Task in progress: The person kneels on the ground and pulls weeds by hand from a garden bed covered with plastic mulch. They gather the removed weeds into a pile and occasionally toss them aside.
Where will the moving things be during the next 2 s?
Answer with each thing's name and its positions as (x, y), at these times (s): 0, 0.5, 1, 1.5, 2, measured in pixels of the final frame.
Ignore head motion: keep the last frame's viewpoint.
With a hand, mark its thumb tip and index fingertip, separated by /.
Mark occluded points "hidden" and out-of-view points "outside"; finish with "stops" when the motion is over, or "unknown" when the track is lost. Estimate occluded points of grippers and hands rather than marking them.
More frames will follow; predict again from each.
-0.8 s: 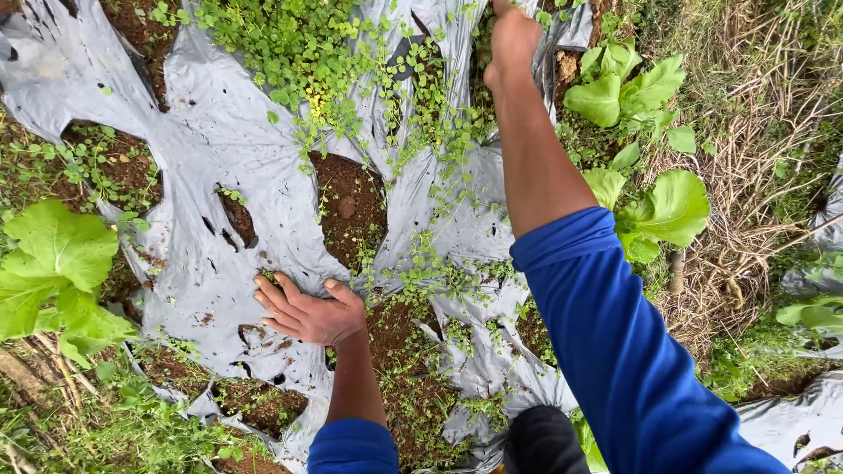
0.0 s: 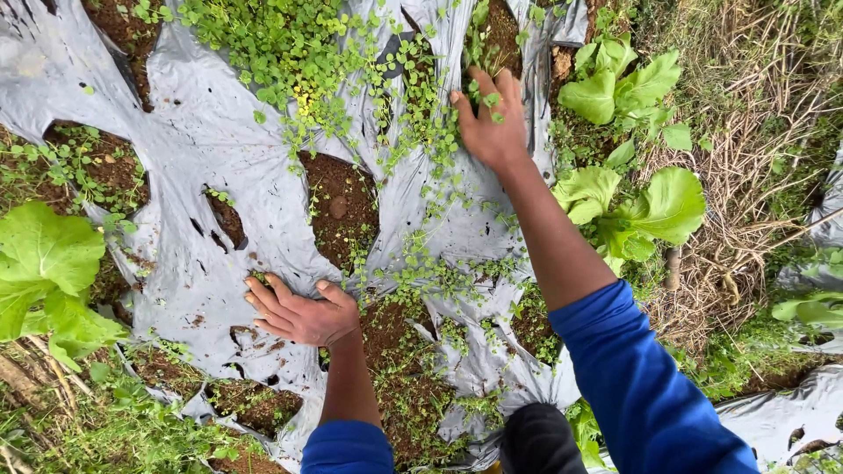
bunch of small green weeds: (487, 95) (493, 89) (466, 97) (497, 103) (475, 127)
left hand: (319, 283)/(269, 276) (321, 278)/(272, 272) (300, 273)/(238, 277) (235, 234)/(180, 254) (244, 236)/(183, 254)
right hand: (458, 89)/(476, 62) (497, 88)/(494, 125) (459, 119)/(467, 107) (505, 100)/(497, 112) (480, 138)/(480, 139)

